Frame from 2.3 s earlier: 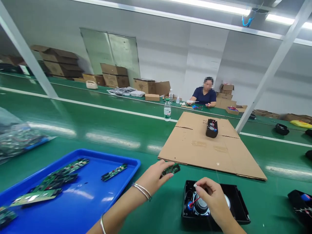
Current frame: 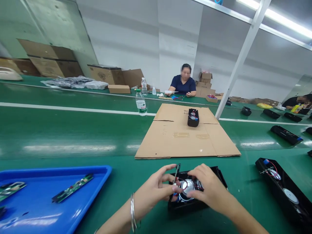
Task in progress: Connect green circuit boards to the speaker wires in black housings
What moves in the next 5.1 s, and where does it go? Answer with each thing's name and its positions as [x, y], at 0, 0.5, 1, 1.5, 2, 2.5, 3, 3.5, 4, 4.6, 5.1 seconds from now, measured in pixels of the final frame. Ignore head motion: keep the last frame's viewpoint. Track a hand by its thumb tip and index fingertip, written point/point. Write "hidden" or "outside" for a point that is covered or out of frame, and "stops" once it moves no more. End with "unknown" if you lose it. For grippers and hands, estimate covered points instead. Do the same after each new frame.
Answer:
black speaker housing: [197, 190] [188, 187] stops
green circuit board: [175, 181] [181, 193] [172, 180] [176, 181] [177, 182] [174, 182] [171, 175] [170, 175] [172, 181] [176, 183] [175, 182]
left hand: [181, 186]/[177, 170] [185, 200]/[180, 184] [178, 185]/[176, 174] [178, 185]/[182, 175] [178, 185]/[184, 177] [172, 185]/[178, 179] [169, 180]/[172, 173] [168, 179]/[170, 172] [174, 182]/[175, 177] [175, 184]/[180, 179] [176, 182]/[181, 179]
right hand: [189, 197]/[189, 182] [197, 204]/[195, 207] [183, 185]/[178, 189] [183, 185]/[183, 194] [183, 183]/[182, 186] [181, 185]/[183, 182] [184, 183]/[181, 181] [182, 185]/[179, 188] [183, 184]/[182, 191] [183, 185]/[183, 194] [184, 184]/[184, 194]

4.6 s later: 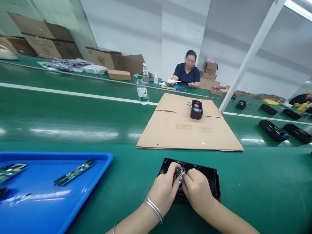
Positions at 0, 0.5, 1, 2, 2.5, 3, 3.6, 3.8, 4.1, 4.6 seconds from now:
black speaker housing: [189, 181] [189, 181] [189, 181] [188, 179] [236, 177] [275, 168] [264, 161] stops
black speaker housing: [196, 109] [196, 109] [196, 109] [196, 109] [196, 109] [196, 109] [194, 107] [191, 113] [182, 136] [192, 164]
green circuit board: [177, 174] [177, 174] [181, 174] [174, 168] hidden hidden hidden hidden hidden hidden
left hand: [177, 175]/[182, 171] [178, 174]/[182, 171] [178, 174]/[186, 173] [178, 170]/[180, 167] [172, 150]/[171, 146] [181, 148]/[182, 143] [184, 150]/[181, 142] [181, 141]/[177, 136] [176, 139]/[173, 133] [178, 147]/[178, 149]
right hand: [184, 177]/[184, 186] [186, 176]/[185, 185] [186, 175]/[185, 175] [190, 205]/[189, 163] [244, 192]/[246, 173] [270, 155]/[279, 154] [191, 121]/[192, 118] [186, 127]/[188, 125] [200, 136]/[192, 132] [193, 170]/[198, 171]

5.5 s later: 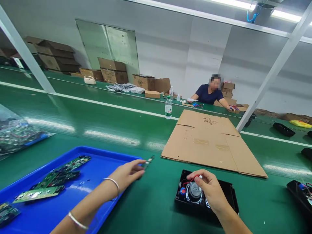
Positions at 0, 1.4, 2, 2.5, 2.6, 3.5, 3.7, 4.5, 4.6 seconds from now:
green circuit board: [148, 162] [187, 176] [184, 188] [184, 188] [184, 188] [189, 189] [188, 189] [180, 198] [180, 207]
left hand: [144, 172]/[145, 165] [188, 175]/[187, 169] [195, 177]/[191, 185] [195, 177]/[191, 182] [195, 177]/[191, 182] [199, 181]/[192, 183] [198, 182]/[194, 182] [190, 192]/[188, 187] [191, 199]/[187, 194]
right hand: [194, 177]/[192, 178] [192, 187]/[192, 199] [193, 186]/[189, 195] [194, 184]/[194, 192] [195, 183]/[193, 193] [198, 189]/[194, 199] [197, 186]/[192, 193] [214, 179]/[206, 179] [220, 187]/[210, 183]

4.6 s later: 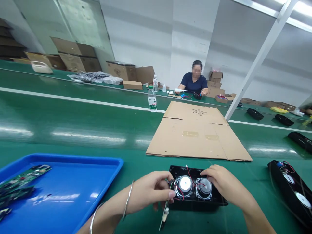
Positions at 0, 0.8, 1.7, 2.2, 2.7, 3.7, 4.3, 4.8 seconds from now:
green circuit board: [167, 207] [182, 181] [183, 183] [183, 182] [180, 181] [182, 183] stops
left hand: [178, 197]/[174, 191] [187, 182]/[182, 176] [186, 183]/[188, 179] [185, 183]/[188, 180] [184, 183]/[183, 178] [187, 184]/[184, 180] [184, 185]/[189, 181] [185, 184]/[189, 182]
right hand: [209, 178]/[199, 176] [190, 182]/[188, 186] [189, 187]/[187, 182] [188, 186]/[189, 187] [193, 179]/[188, 177] [194, 187]/[193, 196] [188, 187]/[188, 183] [190, 185]/[189, 188]

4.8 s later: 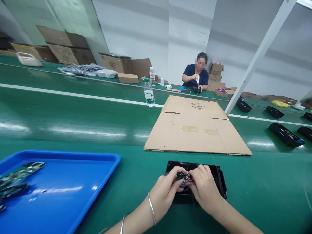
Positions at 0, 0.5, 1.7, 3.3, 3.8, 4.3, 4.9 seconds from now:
black speaker housing: [196, 181] [196, 181] [196, 181] [193, 181] [230, 195] [303, 197] [290, 180]
green circuit board: [182, 178] [189, 182] [190, 189] [185, 169] [185, 169] [185, 169] hidden
left hand: [183, 179]/[188, 176] [190, 196]/[191, 174] [189, 196]/[191, 190] [180, 169]/[177, 158] unknown
right hand: [189, 179]/[188, 182] [192, 178]/[185, 176] [195, 180]/[189, 186] [201, 204]/[192, 164] [238, 218]/[225, 180] [296, 187]/[306, 188] [196, 129]/[198, 126]

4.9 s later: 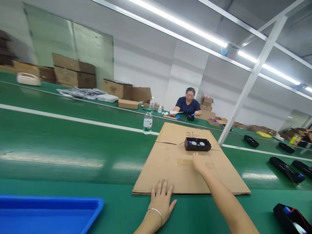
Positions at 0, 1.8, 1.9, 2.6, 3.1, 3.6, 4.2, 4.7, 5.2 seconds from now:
black speaker housing: [197, 144] [197, 144] [197, 144] [197, 144] [197, 144] [197, 144] [198, 227] [201, 227] [201, 227]
green circuit board: hidden outside [67, 231] [174, 223] [169, 223] [173, 218] [172, 221] [181, 232] [183, 226]
left hand: [174, 200]/[173, 184] outside outside [177, 221]/[172, 209] [173, 221]/[173, 203] outside/[181, 204] [177, 230]/[178, 206] outside/[180, 223] [187, 231]/[185, 220]
right hand: [192, 161]/[194, 157] [165, 221]/[159, 223] [171, 217]/[168, 218] [177, 216]/[172, 218] [176, 218]/[173, 231] [179, 220]/outside [191, 204]/[186, 213] outside [195, 223]/[191, 232]

